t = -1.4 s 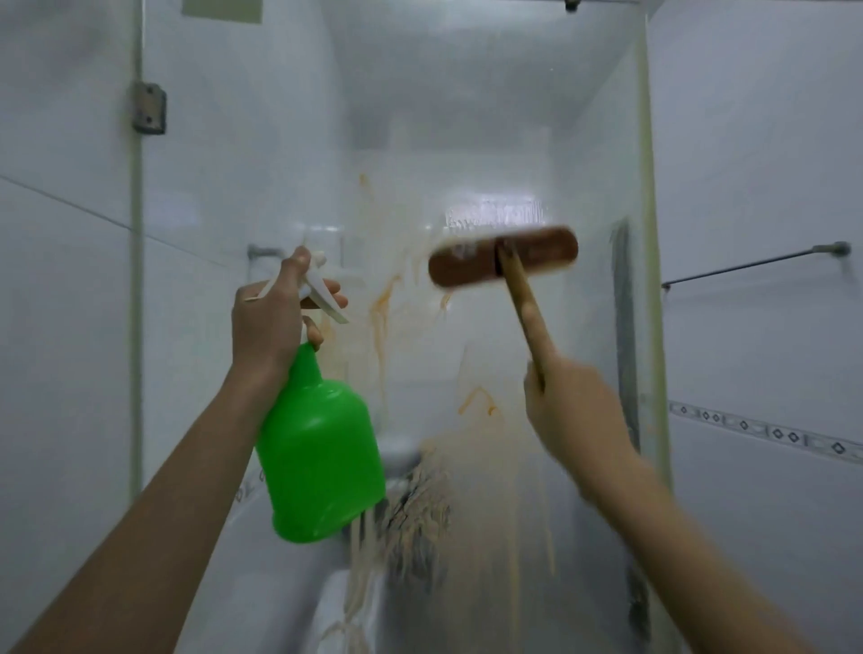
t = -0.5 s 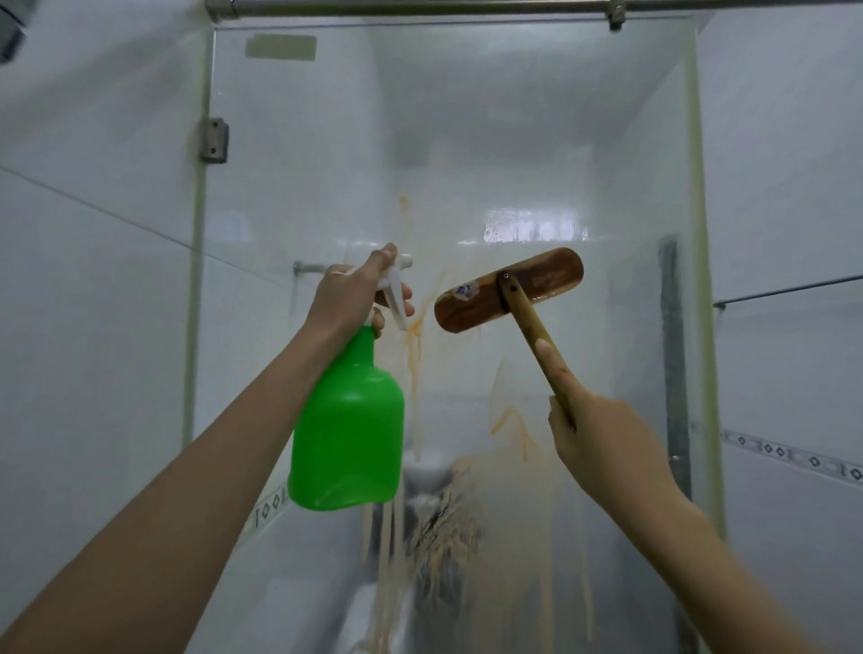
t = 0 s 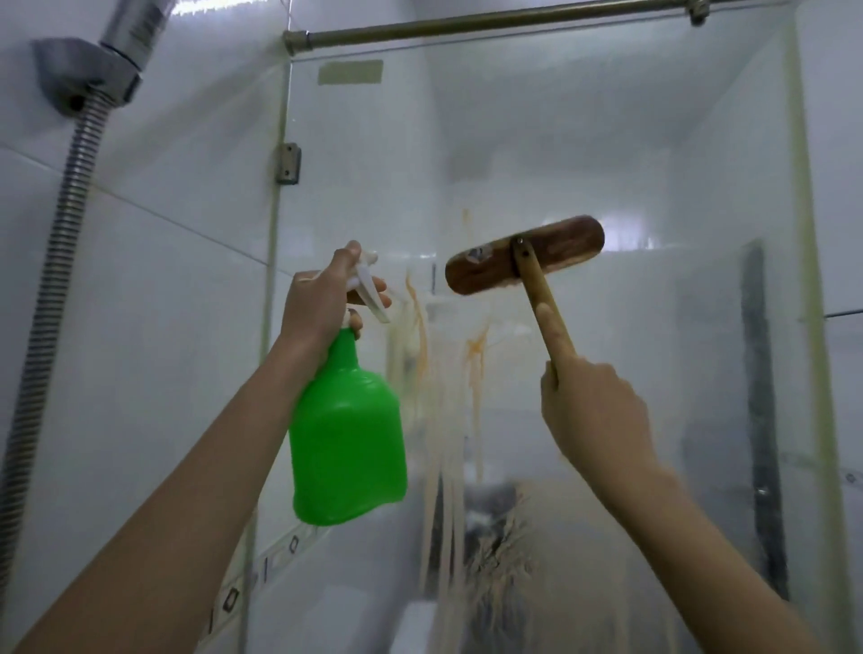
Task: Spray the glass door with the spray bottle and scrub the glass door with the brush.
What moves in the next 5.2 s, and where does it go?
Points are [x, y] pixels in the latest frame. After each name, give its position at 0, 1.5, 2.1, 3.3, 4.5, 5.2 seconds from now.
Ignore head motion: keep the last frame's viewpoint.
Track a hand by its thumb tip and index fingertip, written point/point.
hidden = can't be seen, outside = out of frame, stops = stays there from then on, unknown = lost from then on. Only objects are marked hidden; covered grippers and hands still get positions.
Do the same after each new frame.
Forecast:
green spray bottle: [347, 421] [245, 561] [251, 619] [361, 624] outside outside
wooden scrub brush: [531, 274] [425, 356] [418, 298] [569, 388] [626, 465] [618, 400]
left hand: [353, 243]/[380, 262] [258, 342]/[292, 367] [281, 385]/[311, 415] [380, 405]/[402, 458] [487, 491]/[516, 549] [460, 515]/[505, 555]
right hand: [551, 358]/[550, 280] [466, 479]/[448, 394] [450, 394]/[434, 325] [580, 508]/[597, 435] [640, 609]/[659, 528] [637, 527]/[656, 460]

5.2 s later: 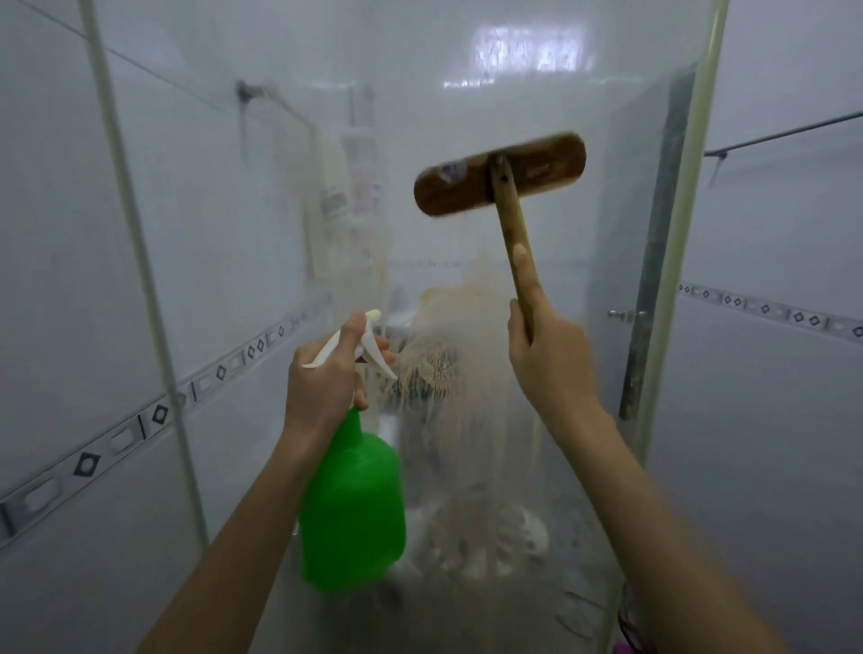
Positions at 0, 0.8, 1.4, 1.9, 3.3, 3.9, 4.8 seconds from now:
green spray bottle: [352, 485] [219, 517] [120, 523] [155, 580] [361, 605] [382, 608] outside
wooden scrub brush: [506, 193] [354, 259] [308, 322] [344, 359] [501, 295] [531, 315] [412, 433]
left hand: [353, 305]/[392, 330] [202, 327]/[242, 347] [85, 319]/[136, 337] [142, 398]/[188, 416] [377, 438]/[394, 479] [381, 438]/[407, 472] [227, 481]/[262, 485]
right hand: [513, 307]/[532, 246] [389, 370]/[385, 310] [347, 441]/[332, 365] [364, 468]/[365, 407] [506, 396]/[524, 349] [532, 424]/[550, 376] [446, 535]/[443, 484]

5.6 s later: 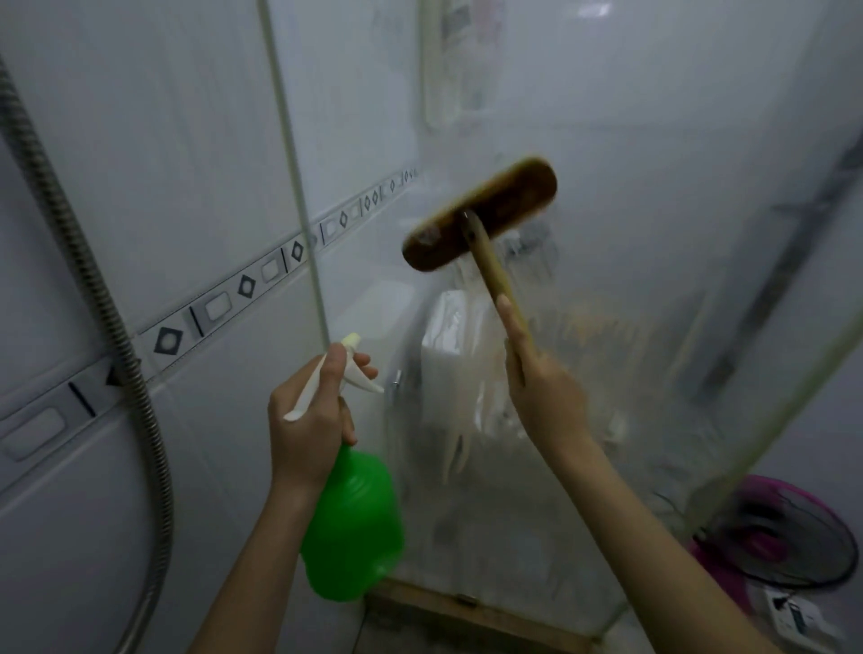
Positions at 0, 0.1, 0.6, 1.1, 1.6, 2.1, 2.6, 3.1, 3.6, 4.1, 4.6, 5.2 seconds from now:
green spray bottle: [349, 499] [356, 507] [435, 514] [519, 531] [633, 548] [589, 544] [506, 543] [471, 540] [416, 521] [398, 533] [430, 543] [465, 565]
wooden scrub brush: [477, 236] [520, 341] [612, 390] [689, 352] [788, 363] [708, 310] [614, 390] [584, 415] [534, 441] [509, 474] [565, 486] [684, 457]
left hand: [331, 343]/[364, 355] [340, 354]/[377, 363] [433, 365]/[464, 379] [510, 382]/[546, 390] [641, 404]/[644, 419] [576, 410]/[584, 414] [511, 439]/[523, 461] [467, 467]/[482, 476] [417, 453]/[431, 462] [388, 465]/[412, 464] [420, 480]/[440, 477] [469, 497]/[486, 493]
right hand: [511, 353]/[510, 302] [543, 445]/[546, 394] [607, 486]/[623, 443] [672, 457]/[700, 412] [753, 470]/[786, 427] [692, 412]/[724, 372] [611, 437]/[633, 408] [586, 444]/[600, 416] [545, 476]/[555, 451] [519, 510]/[530, 489] [565, 528]/[577, 502] [670, 486]/[697, 461]

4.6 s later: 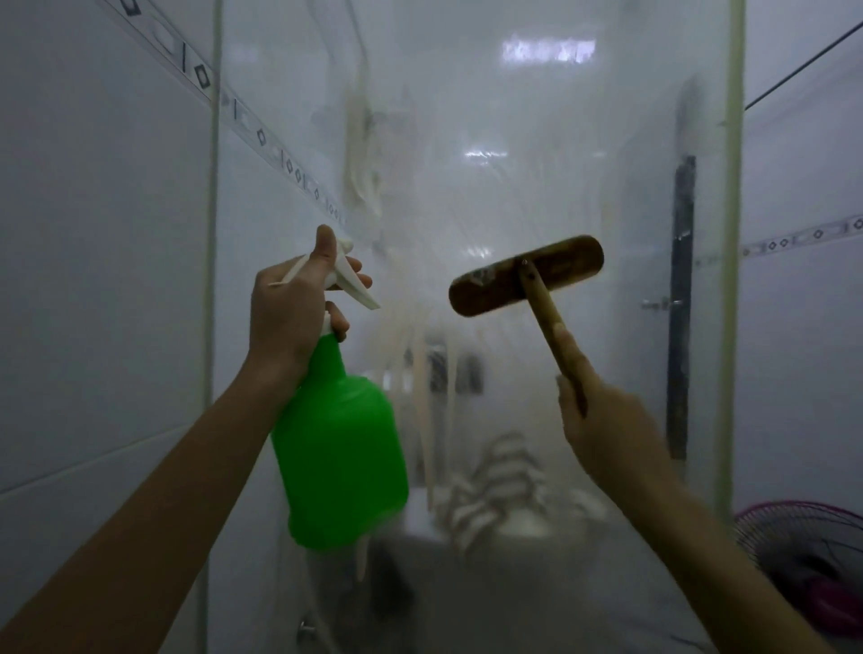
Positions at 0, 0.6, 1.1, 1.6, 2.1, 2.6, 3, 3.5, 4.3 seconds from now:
green spray bottle: [338, 434] [404, 460] [457, 497] [463, 561] [431, 594] [411, 616] [423, 648] outside outside
wooden scrub brush: [538, 294] [653, 173] [684, 315] [653, 421] [615, 423] [566, 346] [627, 439] [688, 376] [579, 467]
left hand: [324, 225]/[356, 250] [401, 247]/[428, 271] [457, 285]/[485, 306] [471, 345]/[493, 359] [435, 372]/[453, 380] [409, 379]/[438, 391] [426, 408]/[456, 430] [484, 434]/[514, 456] [413, 468]/[440, 479]
right hand: [557, 380]/[560, 328] [659, 242]/[671, 188] [691, 416]/[709, 354] [660, 529]/[683, 458] [617, 523]/[637, 459] [576, 435]/[593, 381] [635, 550]/[654, 480] [692, 467]/[710, 410] [594, 583]/[608, 514]

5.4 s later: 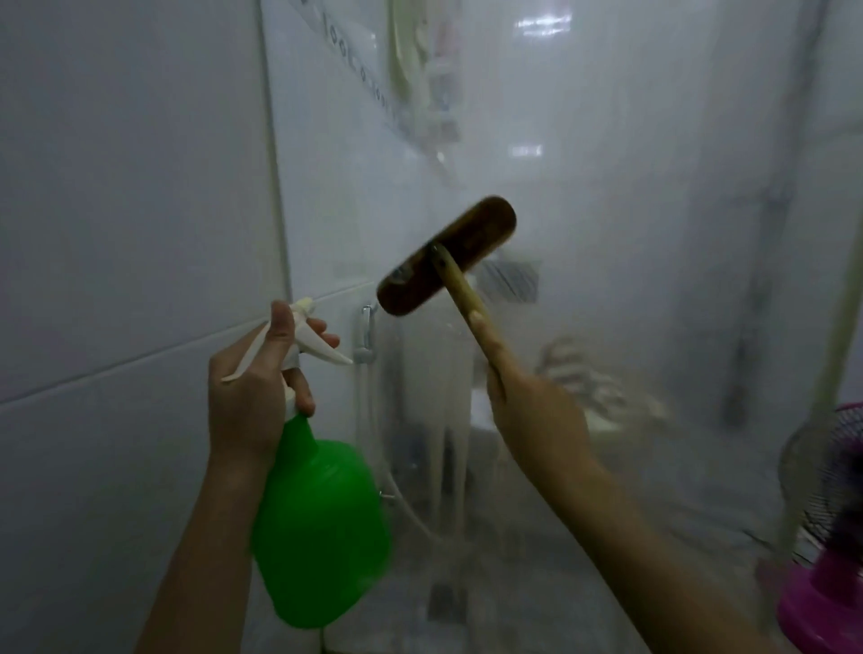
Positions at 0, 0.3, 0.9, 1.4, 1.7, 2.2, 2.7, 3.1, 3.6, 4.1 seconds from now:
green spray bottle: [317, 503] [306, 495] [314, 579] outside outside outside outside outside outside outside
wooden scrub brush: [452, 275] [388, 118] [469, 345] [479, 447] [400, 417] [400, 482] [410, 537] [456, 478] [550, 471] [624, 485]
left hand: [273, 300]/[318, 317] [261, 287]/[307, 306] [254, 366]/[299, 371] [294, 466]/[333, 470] [329, 513]/[365, 516] [312, 609]/[346, 608] [296, 647]/[330, 645] [325, 628]/[360, 628] [392, 612]/[436, 621] [454, 603]/[486, 604]
right hand: [495, 373]/[494, 305] [424, 211]/[417, 138] [517, 442]/[505, 375] [524, 566]/[511, 487] [453, 515]/[442, 455] [452, 580]/[436, 525] [470, 644]/[450, 578] [493, 581]/[490, 531] [560, 578]/[572, 530] [622, 591]/[640, 544]

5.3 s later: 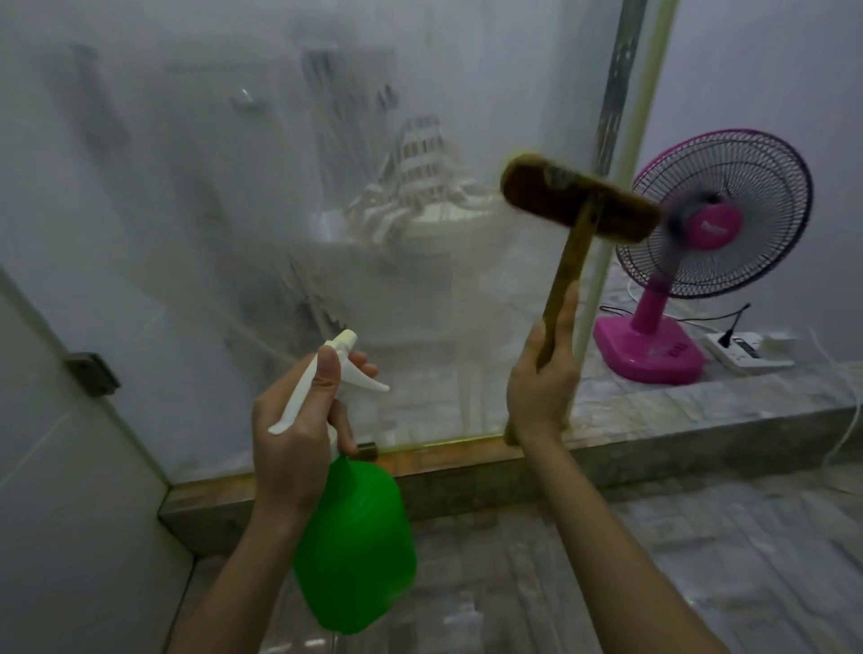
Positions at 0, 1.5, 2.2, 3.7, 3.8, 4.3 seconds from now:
green spray bottle: [352, 515] [351, 616] outside outside outside outside
wooden scrub brush: [584, 224] [424, 327] [335, 369] [177, 465] [251, 465] [373, 446]
left hand: [322, 352]/[364, 361] [307, 462]/[346, 468] [129, 523]/[189, 511] [70, 617]/[129, 594] [73, 615]/[132, 595] [184, 570]/[234, 556]
right hand: [540, 325]/[572, 290] [452, 421]/[459, 382] [377, 462]/[366, 418] [285, 507]/[219, 483] [345, 528]/[292, 493] [411, 527]/[400, 485]

